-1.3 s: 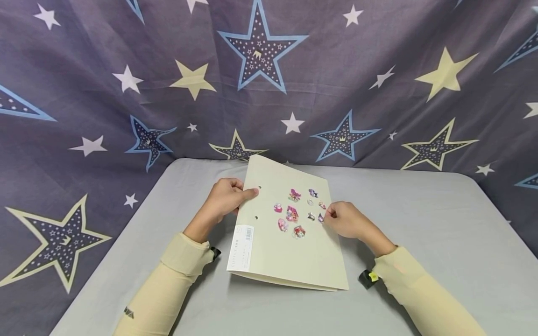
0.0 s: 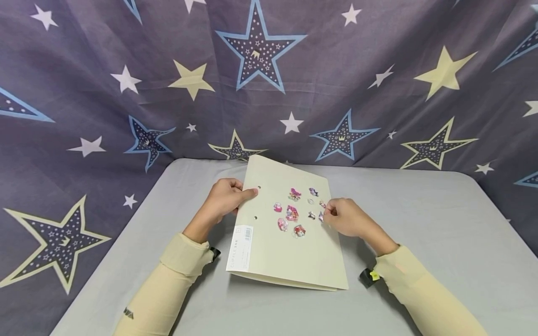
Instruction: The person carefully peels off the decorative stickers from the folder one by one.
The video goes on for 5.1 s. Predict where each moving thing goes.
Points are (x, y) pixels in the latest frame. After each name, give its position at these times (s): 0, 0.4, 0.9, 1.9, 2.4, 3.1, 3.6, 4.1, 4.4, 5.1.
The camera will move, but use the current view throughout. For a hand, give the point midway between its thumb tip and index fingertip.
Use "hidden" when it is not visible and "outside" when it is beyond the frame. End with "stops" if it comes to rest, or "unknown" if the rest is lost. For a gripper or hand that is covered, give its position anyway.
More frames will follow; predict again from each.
purple and white cartoon sticker: (321, 217) (321, 217) (321, 217) (322, 214) (336, 213) (343, 214) (342, 216) hidden hidden hidden
right hand: (320, 216) (320, 216) (320, 217) (323, 213) (337, 212) (348, 210) (338, 206) (320, 207) (313, 210) (307, 219)

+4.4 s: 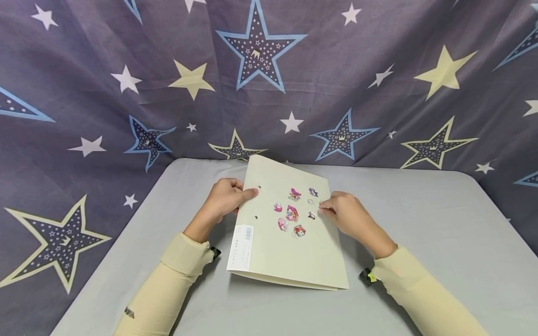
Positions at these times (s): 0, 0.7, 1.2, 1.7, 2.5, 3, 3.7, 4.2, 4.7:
right hand: (313, 209) (308, 219) (305, 219) (306, 218) (307, 215) (310, 213) (311, 211) (312, 211) (316, 207)

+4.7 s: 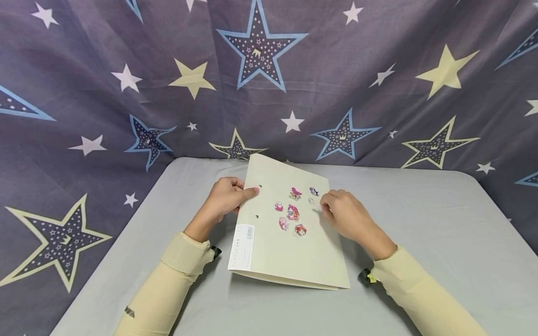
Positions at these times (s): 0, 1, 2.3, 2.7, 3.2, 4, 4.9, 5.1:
small black and white cartoon sticker: (319, 209) (342, 204) hidden hidden hidden hidden hidden hidden
right hand: (317, 206) (339, 198) (338, 206) (323, 209) (309, 220) (299, 235) (302, 232) (302, 232)

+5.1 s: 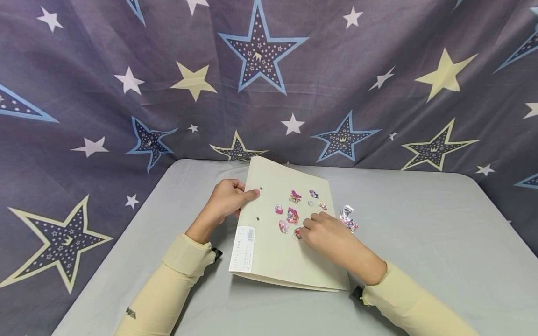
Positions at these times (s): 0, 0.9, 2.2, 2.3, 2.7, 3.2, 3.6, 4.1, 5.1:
round red cartoon sticker: (298, 233) (299, 232) (301, 227) (302, 227) (301, 227) (304, 218) (311, 213) (329, 202) (347, 208)
right hand: (303, 233) (298, 230) (305, 223) (305, 223) (304, 221) (304, 218) (309, 212) (327, 201) (347, 208)

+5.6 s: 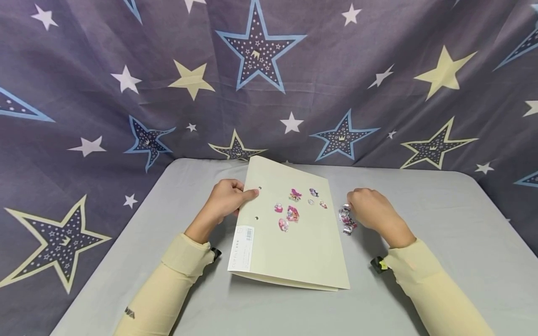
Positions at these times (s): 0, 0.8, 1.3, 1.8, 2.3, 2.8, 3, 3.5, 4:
right hand: (345, 206) (324, 205) (304, 210) (289, 217) (281, 223) stops

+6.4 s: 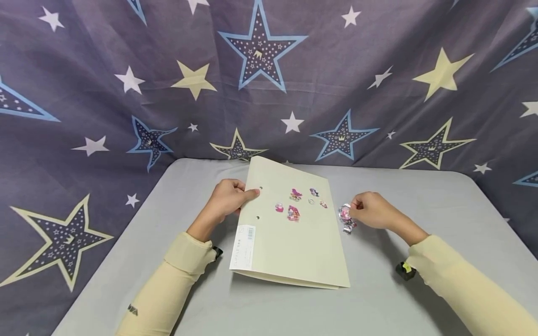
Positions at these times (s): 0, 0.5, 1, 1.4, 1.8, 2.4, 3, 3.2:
right hand: (346, 212) (346, 216) (346, 215) (338, 209) (319, 204) (297, 211) (289, 216) (289, 217)

